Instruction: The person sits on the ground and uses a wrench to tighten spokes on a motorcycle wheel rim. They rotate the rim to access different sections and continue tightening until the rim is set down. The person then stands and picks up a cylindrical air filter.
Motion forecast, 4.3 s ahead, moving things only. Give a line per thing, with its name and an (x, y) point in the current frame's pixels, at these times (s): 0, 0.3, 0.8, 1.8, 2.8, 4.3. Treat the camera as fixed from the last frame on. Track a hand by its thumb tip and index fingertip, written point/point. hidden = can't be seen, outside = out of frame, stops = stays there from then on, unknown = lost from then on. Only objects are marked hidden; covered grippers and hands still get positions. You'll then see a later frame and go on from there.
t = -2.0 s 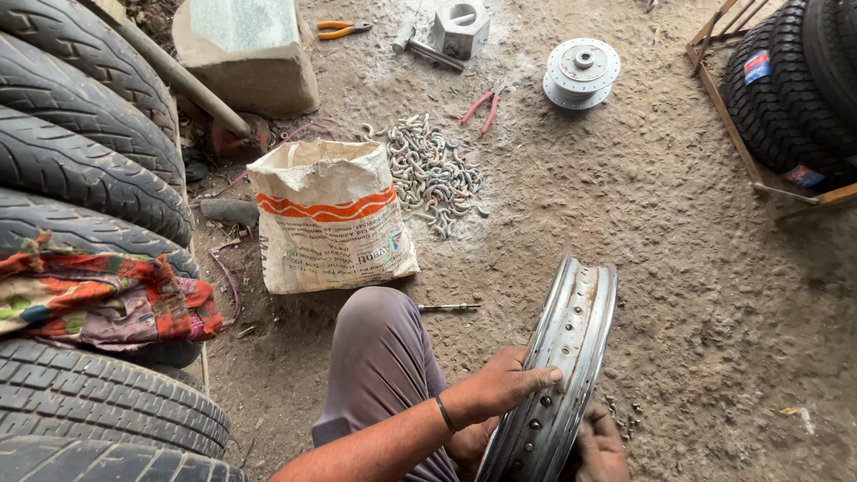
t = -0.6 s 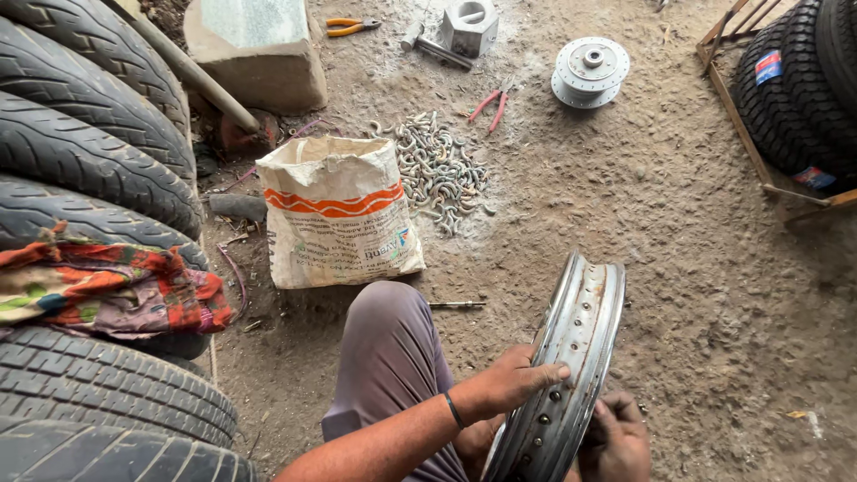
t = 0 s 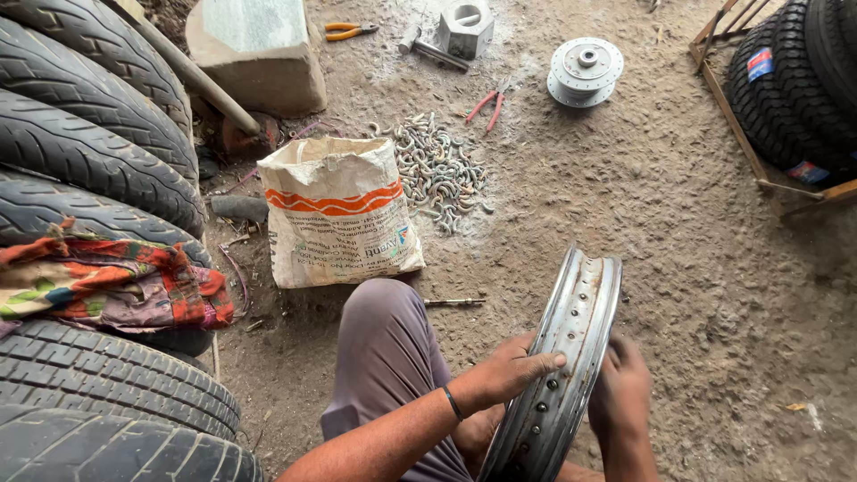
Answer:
left hand: (561, 360)/(564, 352) (559, 359)/(565, 350) (559, 360)/(564, 359) (559, 363)/(557, 341) (561, 362)/(570, 330) (553, 361)/(562, 334)
right hand: (594, 349)/(594, 340) (588, 401)/(593, 408) (587, 337)/(576, 326) (583, 334)/(579, 324) (584, 341)/(573, 329) (584, 340)/(576, 334)

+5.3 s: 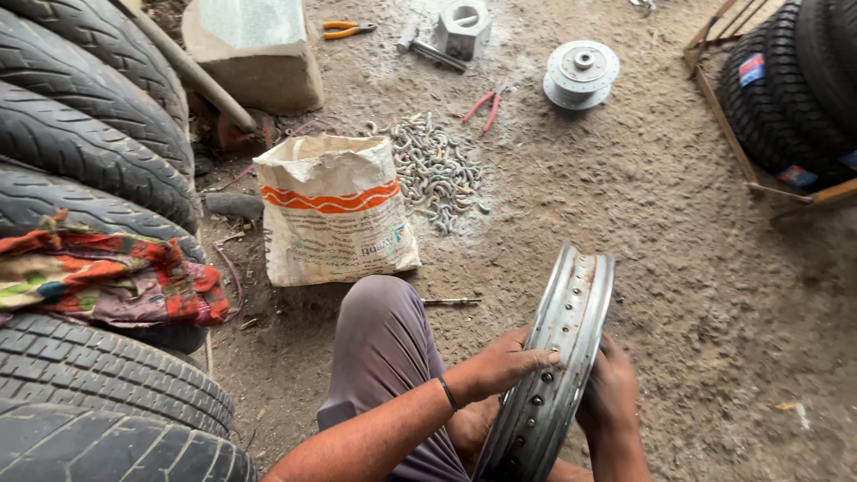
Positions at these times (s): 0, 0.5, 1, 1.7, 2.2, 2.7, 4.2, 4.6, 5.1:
small dark spoke wrench: hidden (610, 345) hidden hidden hidden (613, 385) hidden hidden (626, 373)
left hand: (553, 357)/(562, 335) (551, 350)/(539, 328) (553, 356)/(559, 329) (551, 335)/(550, 295) (558, 345)/(552, 327) (559, 357)/(561, 350) (548, 354)/(557, 338) (550, 354)/(560, 339) (534, 325)/(556, 339)
right hand: (587, 342)/(575, 329) (592, 338)/(587, 333) (583, 392)/(577, 376) (570, 333)/(571, 312) (582, 345)/(588, 322) (599, 369)/(594, 361) (593, 343)/(581, 333) (579, 391)/(574, 376) (656, 341)/(629, 346)

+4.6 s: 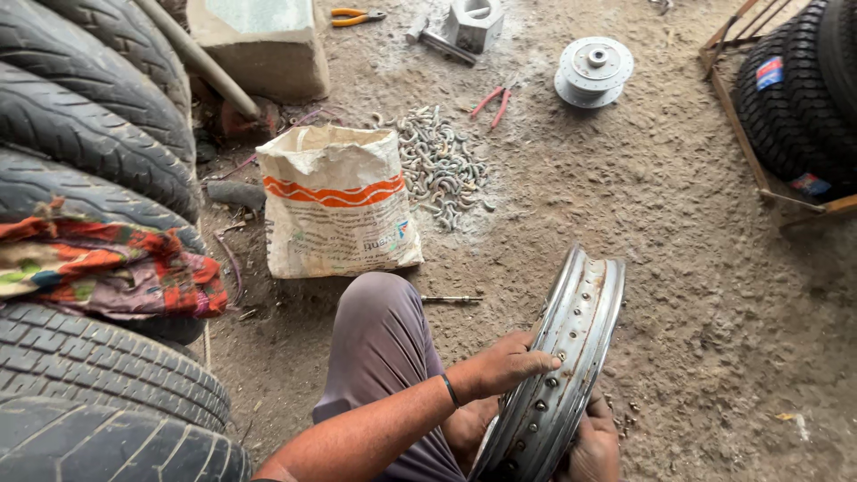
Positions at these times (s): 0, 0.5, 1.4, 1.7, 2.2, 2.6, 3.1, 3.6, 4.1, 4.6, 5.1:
chrome spoked motorcycle wheel rim: (558, 363) (559, 369) (582, 377) (578, 374) (576, 373) (590, 382) (595, 393) (584, 393) (586, 385) stops
small dark spoke wrench: hidden (630, 383) (646, 380) (652, 379) (644, 385) (666, 380) hidden hidden hidden hidden hidden
left hand: (554, 362)/(564, 347) (538, 332)/(560, 347) (600, 376)/(615, 357) (591, 384)/(609, 360) (572, 371)/(583, 355) (602, 370)/(618, 353) (608, 383)/(620, 367) (600, 385)/(617, 374) (602, 384)/(613, 368) stops
right hand: (581, 400)/(577, 384) (662, 352)/(634, 356) (678, 356)/(671, 356) (618, 383)/(624, 360) (616, 368)/(623, 358) (635, 369)/(637, 360) (625, 382)/(632, 373) (616, 388)/(626, 376) (621, 387)/(622, 375) (616, 382)/(622, 371) (616, 380)/(620, 370)

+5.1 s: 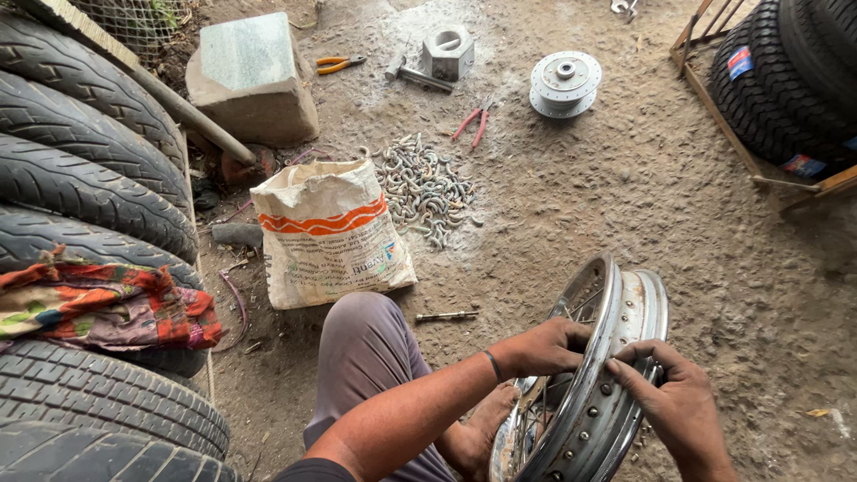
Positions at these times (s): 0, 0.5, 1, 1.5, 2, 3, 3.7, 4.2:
chrome spoked motorcycle wheel rim: (585, 375) (586, 373) (585, 375) (585, 374) (584, 371) (591, 371) (614, 369) (563, 346)
small dark spoke wrench: hidden hidden hidden hidden hidden (674, 371) (682, 382) (686, 389)
left hand: (602, 372)/(613, 357) (599, 367)/(615, 354) (599, 369)/(615, 355) (599, 369)/(612, 360) (599, 367)/(613, 356) (594, 364)/(607, 354) (615, 373)/(613, 357) (529, 337)/(534, 337)
right hand: (616, 370)/(620, 360) (621, 371)/(619, 359) (619, 374)/(617, 361) (617, 371)/(622, 359) (621, 369)/(621, 361) (641, 356)/(641, 340) (691, 400)/(702, 399) (688, 376)/(691, 387)

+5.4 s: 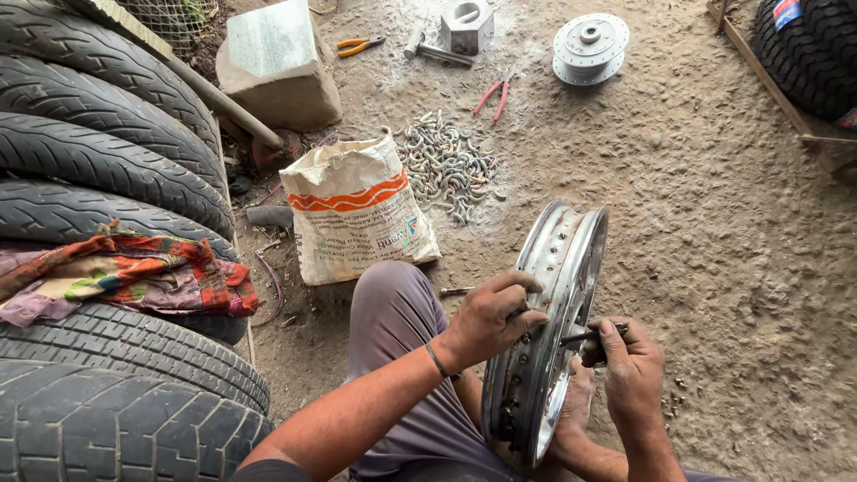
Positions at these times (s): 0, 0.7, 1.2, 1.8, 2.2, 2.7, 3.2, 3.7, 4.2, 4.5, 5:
small dark spoke wrench: (593, 333) (609, 337) (691, 340) (674, 342) (672, 347) stops
left hand: (543, 321)/(517, 312) (536, 335)/(539, 307) (543, 340)/(548, 310) (546, 336)/(547, 314) (540, 326)/(532, 310) (558, 322)/(522, 320) (548, 323)/(538, 307) (552, 336)/(529, 319) (551, 326)/(534, 309) (550, 328)/(525, 319) (544, 326)/(534, 309)
right hand: (607, 327)/(592, 328) (628, 328)/(613, 329) (706, 337)/(696, 334) (685, 337)/(679, 334) (678, 338)/(673, 340) stops

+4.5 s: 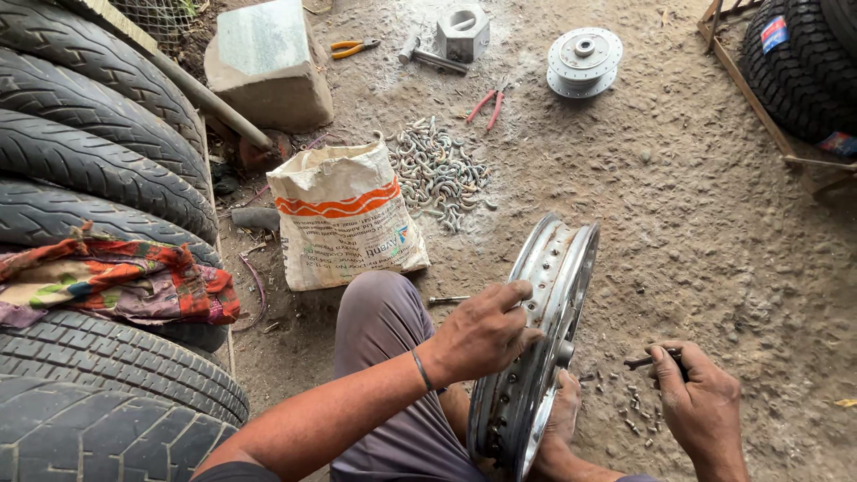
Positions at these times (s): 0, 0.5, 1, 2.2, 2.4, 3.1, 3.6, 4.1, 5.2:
chrome spoked motorcycle wheel rim: (534, 347) (532, 344) (534, 341) (541, 344) (542, 342) (538, 340) (534, 343) (536, 343) (532, 311)
small dark spoke wrench: (653, 357) (652, 357) (653, 358) (653, 360) (651, 360) (652, 360) (654, 376) (656, 379) (629, 375)
left hand: (534, 339)/(509, 329) (527, 338)/(518, 320) (535, 329)/(521, 317) (529, 325)/(514, 318) (529, 328)/(513, 305) (529, 327)/(516, 308) (532, 325)/(509, 317) (528, 335)/(512, 311) (582, 345)/(574, 327)
right hand: (658, 350)/(655, 347) (659, 349)/(655, 348) (660, 348)/(656, 348) (657, 353)/(653, 353) (657, 351)/(655, 348) (658, 350)/(653, 353) (658, 349)/(655, 366) (659, 351)/(657, 371) (652, 342)/(618, 349)

